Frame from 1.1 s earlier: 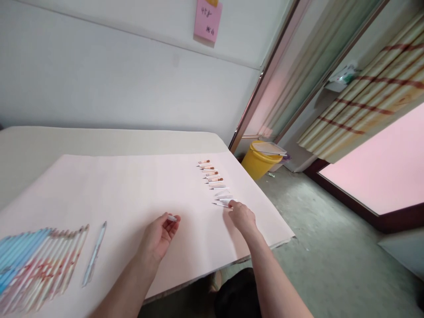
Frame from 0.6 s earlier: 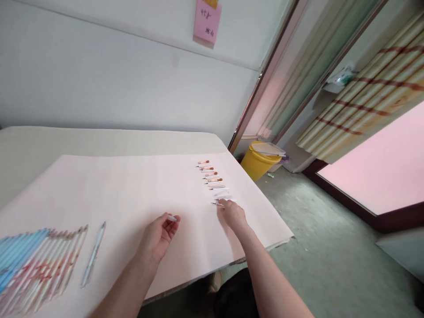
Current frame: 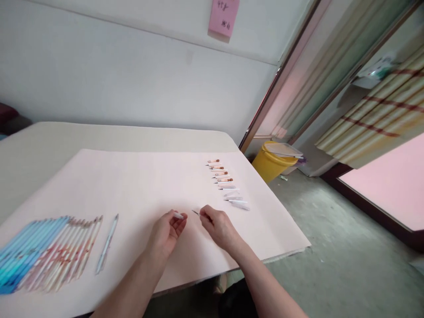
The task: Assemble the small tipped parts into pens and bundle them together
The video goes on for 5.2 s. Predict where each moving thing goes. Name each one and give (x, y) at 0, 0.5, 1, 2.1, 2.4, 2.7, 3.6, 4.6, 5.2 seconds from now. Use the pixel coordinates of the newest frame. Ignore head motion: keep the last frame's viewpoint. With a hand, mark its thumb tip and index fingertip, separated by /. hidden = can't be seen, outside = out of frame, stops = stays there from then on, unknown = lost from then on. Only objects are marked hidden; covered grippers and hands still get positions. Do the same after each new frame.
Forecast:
pen front section with metal tip: (178, 215) (181, 216) (188, 216) (182, 215) (176, 213) (165, 209) (168, 209) (164, 203) (165, 204)
thin white ink refill: (199, 215) (194, 223) (195, 221) (194, 224) (189, 221) (179, 215) (180, 214) hidden hidden
translucent white pen barrel: (240, 206) (240, 206) (240, 206) (238, 204) (238, 204) (215, 214) (191, 220) (182, 219) (181, 217)
left hand: (176, 211)/(176, 212) (178, 210)/(179, 211) (188, 211)/(188, 214) (189, 217)/(186, 217) (183, 215)/(180, 215) (172, 209)/(170, 210) (177, 207)/(175, 209) (172, 205)/(171, 205) (173, 205)/(171, 205)
right hand: (205, 216)/(202, 218) (198, 223)/(198, 229) (199, 224)/(195, 222) (228, 203)/(227, 202) (248, 211)/(247, 210) (227, 219)/(226, 220) (200, 223)/(197, 225) (187, 224)/(185, 229) (185, 222)/(184, 226)

